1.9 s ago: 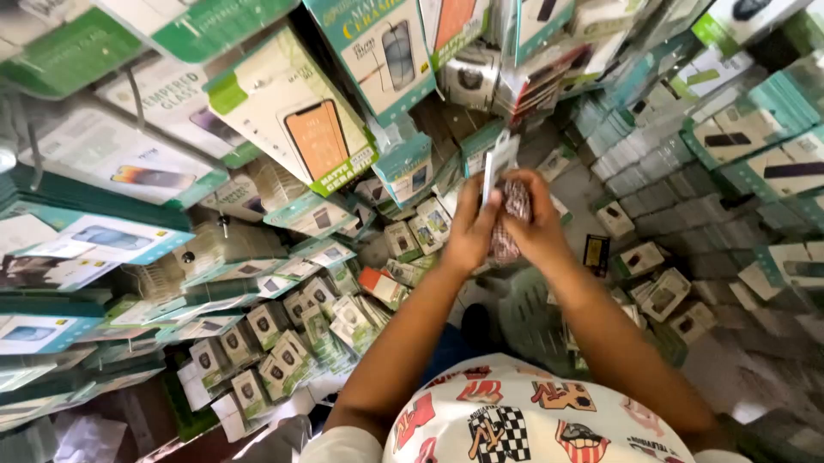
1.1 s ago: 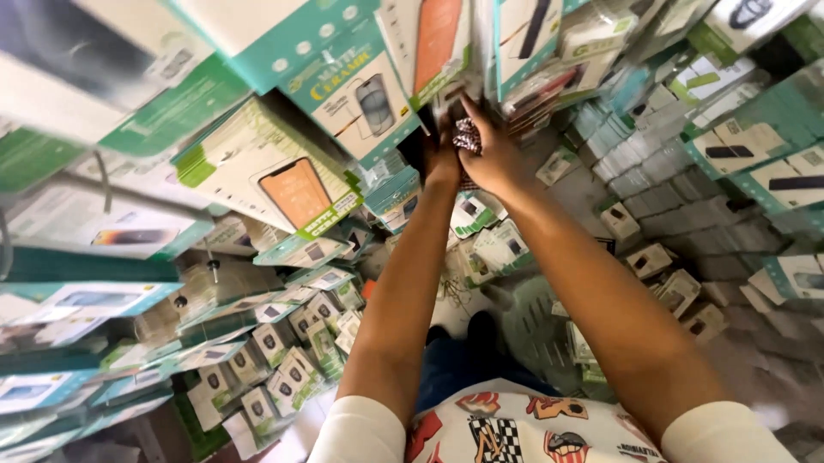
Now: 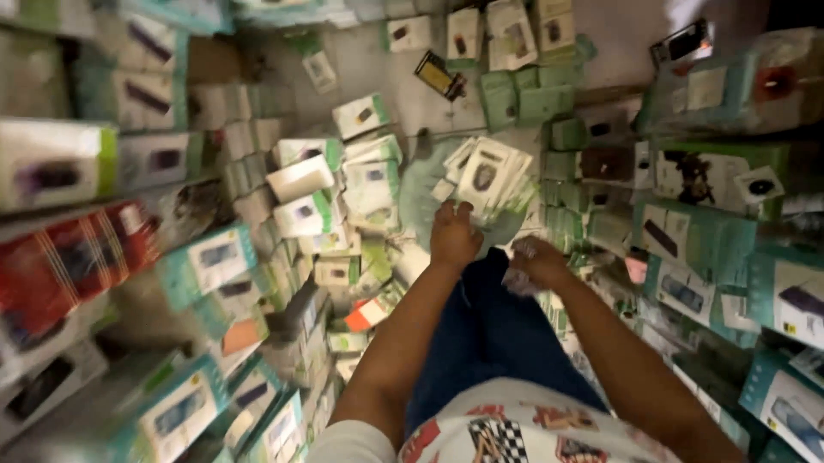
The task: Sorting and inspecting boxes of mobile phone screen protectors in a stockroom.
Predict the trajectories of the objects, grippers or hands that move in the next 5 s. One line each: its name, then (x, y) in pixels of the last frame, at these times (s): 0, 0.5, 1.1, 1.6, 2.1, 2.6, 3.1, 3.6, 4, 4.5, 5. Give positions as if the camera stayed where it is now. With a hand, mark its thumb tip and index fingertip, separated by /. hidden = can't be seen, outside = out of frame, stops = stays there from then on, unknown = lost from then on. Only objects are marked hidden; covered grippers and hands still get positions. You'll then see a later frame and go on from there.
red and white checkered cloth: (520, 277) (545, 301) (390, 294) outside outside outside outside outside (177, 416) (201, 397) outside
white watch screen protector box: (485, 176) (476, 179) (371, 236) (241, 361) (257, 413) outside outside outside (259, 448) outside (276, 450)
left hand: (479, 233)/(470, 209) (498, 221)/(470, 181) (334, 259)/(385, 225) (215, 418)/(272, 351) outside/(257, 387) outside outside/(198, 418) outside/(192, 459) outside/(244, 439) outside/(235, 435) outside
right hand: (517, 253)/(516, 247) (536, 281)/(553, 272) (388, 310)/(364, 265) outside/(253, 444) outside outside outside outside (146, 431)/(161, 421) (117, 401)/(142, 381) outside

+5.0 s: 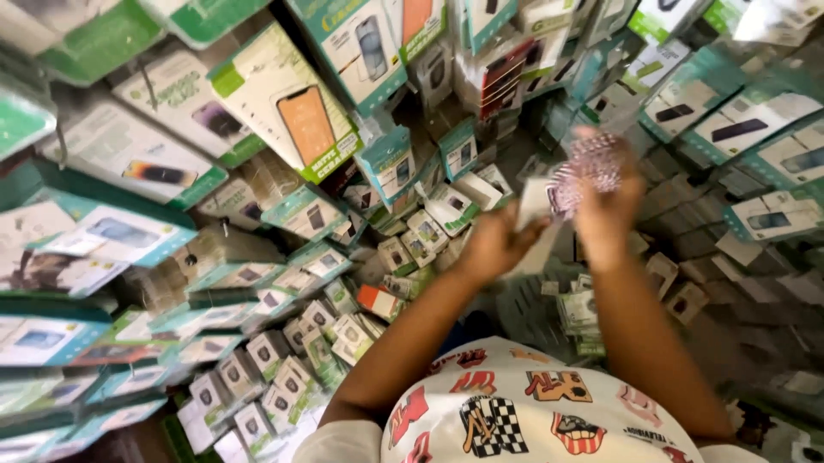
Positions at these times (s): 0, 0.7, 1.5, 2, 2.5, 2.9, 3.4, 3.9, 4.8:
red and white checkered cloth: (586, 171) (641, 165) (519, 196) (499, 156) (496, 178) (446, 182) (459, 102) (457, 105) (442, 96)
white watch screen protector box: (536, 225) (512, 215) (468, 203) (464, 183) (436, 190) (433, 162) (447, 86) (447, 94) (433, 74)
left hand: (549, 233)/(525, 229) (511, 229)/(510, 199) (479, 212)/(481, 193) (458, 209)/(462, 196) (439, 199)/(440, 175) (426, 172)/(430, 167) (444, 110)/(447, 95) (443, 125)/(436, 120) (434, 88)/(435, 86)
right hand: (577, 169)/(590, 134) (659, 129)/(653, 139) (510, 187)/(500, 184) (481, 129)/(484, 141) (491, 184)/(498, 168) (431, 195)/(450, 166) (441, 116)/(453, 79) (438, 107)/(451, 76) (429, 103)/(438, 65)

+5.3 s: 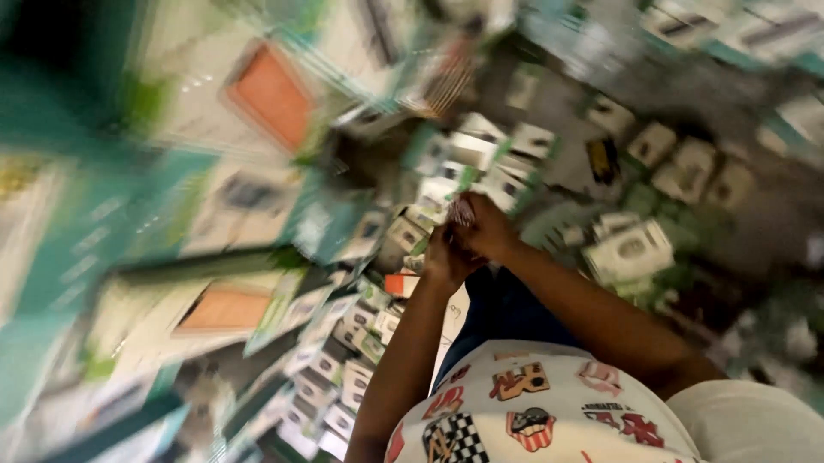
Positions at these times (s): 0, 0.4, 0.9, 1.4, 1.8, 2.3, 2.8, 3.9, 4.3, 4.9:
red and white checkered cloth: (461, 213) (586, 249) (672, 303) (602, 343) (594, 359) (648, 316) (510, 247) (439, 302) (513, 306) (497, 278)
white watch screen protector box: (628, 251) (628, 251) (628, 251) (628, 251) (632, 245) (613, 227) (505, 197) (458, 298) (459, 260) (468, 293)
left hand: (448, 221)/(468, 221) (578, 244)/(566, 231) (690, 326)/(698, 323) (607, 259)/(606, 243) (630, 274)/(639, 240) (617, 253)/(627, 216) (475, 175)/(526, 210) (413, 288)/(461, 300) (445, 311)/(398, 226) (399, 293)/(484, 286)
right hand: (457, 225)/(461, 196) (610, 235)/(612, 217) (670, 280)/(662, 288) (632, 328)/(611, 340) (604, 353)/(601, 362) (666, 327)/(648, 323) (495, 259)/(520, 231) (420, 305)/(432, 280) (479, 307)/(506, 304) (485, 289)/(504, 252)

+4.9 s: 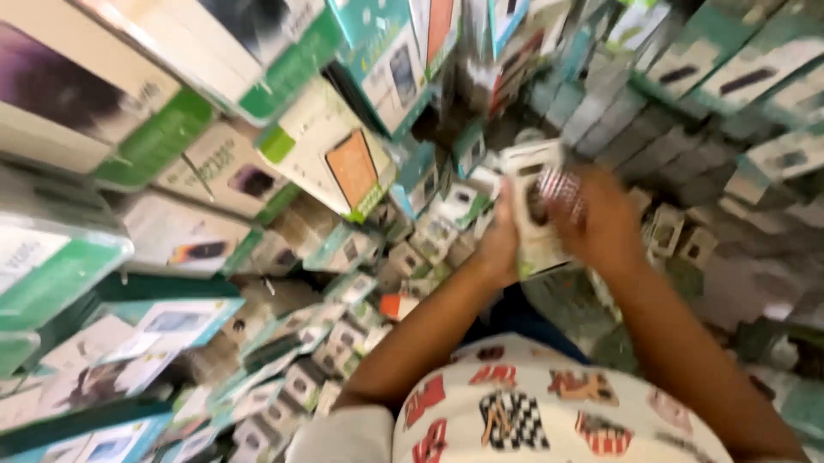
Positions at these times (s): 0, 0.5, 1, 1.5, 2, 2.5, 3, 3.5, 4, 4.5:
red and white checkered cloth: (561, 194) (533, 201) (655, 118) (652, 122) (624, 132) (626, 139) (627, 131) (581, 152) (603, 160) (613, 155)
white watch screen protector box: (536, 206) (530, 178) (598, 183) (545, 201) (562, 208) (571, 197) (555, 200) (533, 178) (547, 169) (539, 198)
left hand: (499, 170)/(554, 192) (502, 162)/(525, 189) (571, 204)/(586, 182) (544, 185)/(546, 170) (563, 202)/(564, 186) (567, 211)/(567, 194) (567, 234)/(550, 220) (538, 196)/(545, 177) (549, 182)/(560, 163) (544, 199)/(533, 164)
right hand: (552, 201)/(568, 175) (507, 207)/(524, 181) (698, 79)/(670, 80) (682, 88)/(664, 90) (607, 133)/(628, 113) (621, 139)/(639, 118) (662, 96)/(652, 107) (566, 149)/(582, 135) (596, 162)/(606, 150) (584, 169)/(600, 157)

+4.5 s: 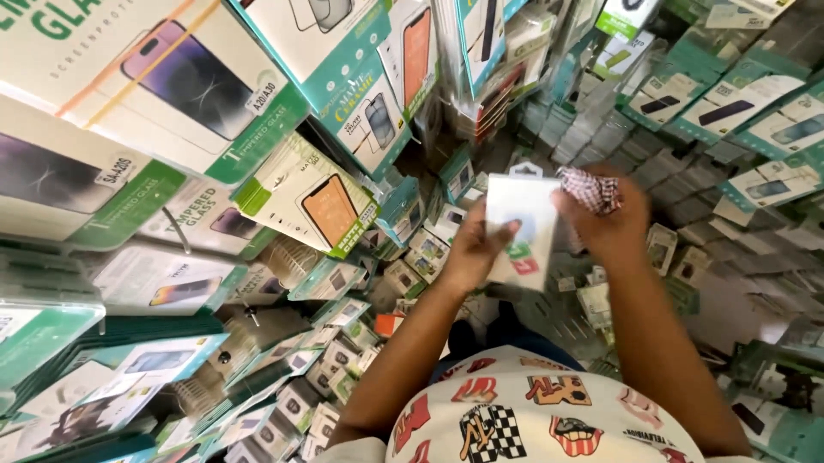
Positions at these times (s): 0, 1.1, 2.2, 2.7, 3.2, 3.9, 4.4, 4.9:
red and white checkered cloth: (590, 190) (514, 217) (471, 157) (492, 223) (608, 334) (594, 337) (681, 254) (591, 224)
white watch screen protector box: (520, 229) (487, 200) (439, 123) hidden hidden hidden hidden hidden
white watch screen protector box: hidden hidden hidden (618, 289) (618, 289) (621, 297) (646, 200) (557, 235)
left hand: (524, 231)/(513, 196) (489, 216)/(475, 193) (461, 161)/(422, 121) (473, 191)/(444, 169) (571, 288)/(576, 272) (604, 315)/(595, 291) (672, 197)/(629, 196) (536, 197)/(570, 223)
right hand: (562, 204)/(578, 192) (501, 206)/(508, 207) (471, 164)/(465, 143) (492, 224)/(499, 222) (615, 327)/(609, 326) (597, 326)/(606, 324) (667, 249)/(683, 240) (572, 229)/(583, 211)

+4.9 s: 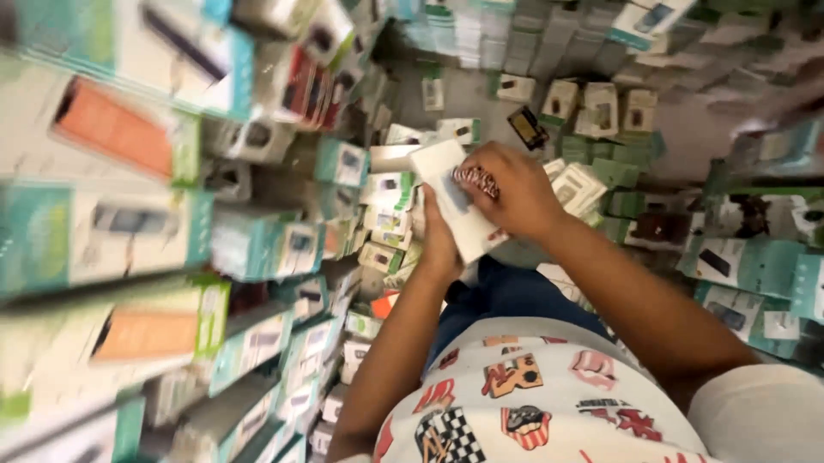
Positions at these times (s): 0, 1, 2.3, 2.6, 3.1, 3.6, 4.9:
red and white checkered cloth: (476, 181) (380, 261) (444, 221) (480, 175) (480, 168) (434, 157) (380, 175)
white watch screen protector box: (458, 198) (396, 256) (441, 275) (438, 252) (418, 248) (431, 245) (368, 245)
left hand: (415, 174)/(468, 177) (375, 258)/(399, 242) (392, 292)/(445, 265) (406, 277)/(432, 241) (394, 257)/(419, 227) (422, 256)/(422, 230) (354, 243)/(334, 226)
right hand: (461, 195)/(462, 173) (355, 282)/(364, 239) (424, 216)/(430, 197) (495, 144)/(488, 137) (481, 124)/(490, 115) (438, 139)/(418, 136) (353, 178)/(360, 161)

